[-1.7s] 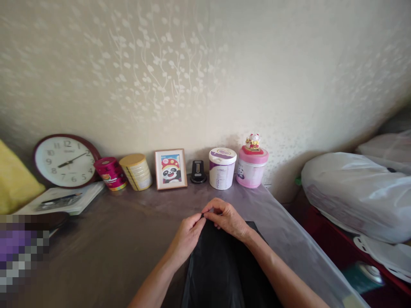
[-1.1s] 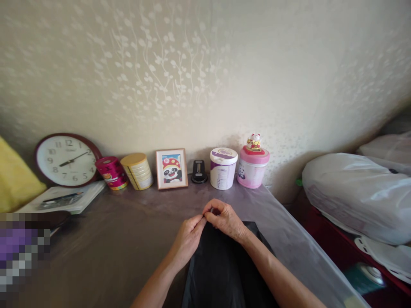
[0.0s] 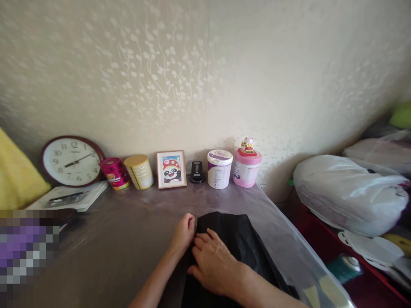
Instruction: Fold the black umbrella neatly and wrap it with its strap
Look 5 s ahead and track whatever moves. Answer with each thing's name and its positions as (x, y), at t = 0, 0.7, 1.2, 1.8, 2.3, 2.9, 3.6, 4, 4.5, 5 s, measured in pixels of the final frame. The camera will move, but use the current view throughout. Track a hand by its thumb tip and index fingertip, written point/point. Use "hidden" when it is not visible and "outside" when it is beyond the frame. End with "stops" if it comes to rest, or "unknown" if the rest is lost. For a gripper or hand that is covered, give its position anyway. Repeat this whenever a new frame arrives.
black folding umbrella: (230, 250) (227, 279) (227, 270) (231, 274) (226, 278) (219, 284) (219, 283) (218, 287) (219, 278) (221, 276)
left hand: (197, 218)/(197, 222) (205, 283)/(208, 274) (208, 295)/(210, 272) outside/(231, 302) outside/(233, 307) outside outside outside stops
right hand: (187, 272)/(191, 257) (201, 256)/(197, 248) (223, 206)/(223, 203) (254, 235)/(261, 242) unknown

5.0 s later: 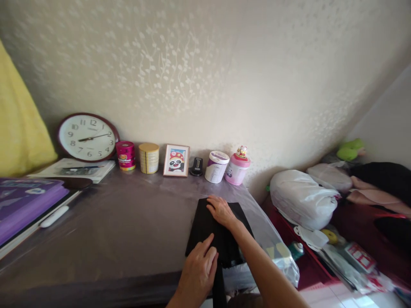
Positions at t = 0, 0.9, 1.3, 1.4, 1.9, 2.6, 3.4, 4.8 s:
left hand: (213, 254)/(218, 254) (214, 253)/(219, 254) (213, 254)/(218, 255) (214, 253)/(218, 255) (213, 253)/(218, 255) (217, 259)/(222, 265) (214, 252)/(219, 244) (214, 253)/(220, 245)
right hand: (209, 205)/(207, 201) (238, 213)/(244, 218) (242, 211)/(242, 216) (241, 208)/(240, 213) (218, 201)/(217, 199) (200, 213)/(202, 206) (210, 210)/(205, 206) (242, 215)/(239, 220)

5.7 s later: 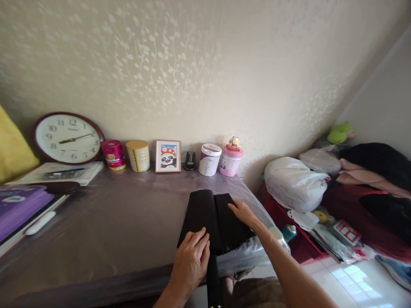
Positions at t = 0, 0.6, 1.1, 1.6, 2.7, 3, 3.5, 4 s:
left hand: (207, 242)/(213, 236) (206, 241)/(212, 236) (203, 240)/(209, 240) (201, 240)/(203, 249) (215, 248)/(221, 239) (212, 247)/(219, 238) (210, 247)/(212, 234) (212, 254)/(201, 231)
right hand: (229, 204)/(230, 209) (225, 200)/(225, 207) (208, 199)/(208, 198) (199, 203)/(200, 196) (211, 197)/(205, 190) (200, 204)/(195, 201) (213, 203)/(211, 200) (207, 211)/(211, 212)

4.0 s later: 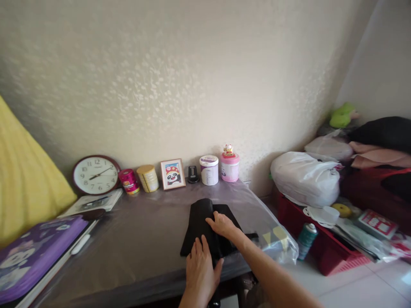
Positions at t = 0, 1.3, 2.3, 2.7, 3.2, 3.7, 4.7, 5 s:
black folding umbrella: (207, 229) (209, 228) (204, 231) (203, 230) (203, 226) (204, 226) (215, 230) (235, 219)
left hand: (214, 258)/(203, 237) (211, 249)/(202, 238) (207, 250)/(202, 247) (213, 250)/(216, 251) (215, 253)/(213, 231) (214, 264)/(210, 233) (196, 261)/(194, 225) (221, 249)/(199, 214)
right hand: (208, 218)/(212, 219) (225, 208)/(224, 212) (199, 211)/(201, 205) (198, 213)/(199, 207) (204, 212)/(200, 213) (202, 207)/(198, 207) (231, 200)/(226, 200) unknown

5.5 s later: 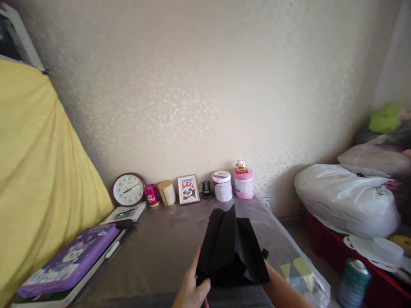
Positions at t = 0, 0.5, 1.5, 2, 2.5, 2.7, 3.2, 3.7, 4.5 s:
black folding umbrella: (228, 248) (221, 254) (218, 254) (218, 257) (217, 260) (216, 261) (216, 260) (217, 257) (219, 254)
left hand: (212, 276)/(199, 247) (206, 293)/(199, 259) (207, 298)/(205, 261) (209, 300)/(207, 269) (207, 299)/(203, 273) (204, 293)/(203, 278) (213, 294)/(213, 262) (215, 299)/(215, 264) (205, 293)/(209, 258)

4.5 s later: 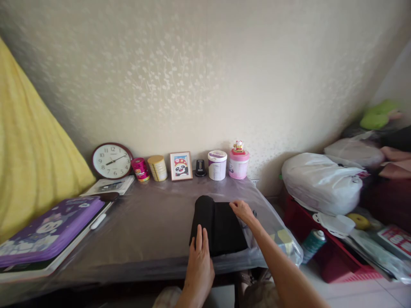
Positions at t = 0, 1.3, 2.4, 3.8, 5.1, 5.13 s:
left hand: (200, 258)/(204, 230) (204, 252)/(208, 234) (206, 248)/(207, 229) (203, 250)/(203, 228) stops
right hand: (232, 203)/(231, 207) (210, 203)/(211, 204) (196, 211)/(191, 209) (228, 199)/(225, 201) (220, 213)/(219, 211) (220, 212)/(219, 211)

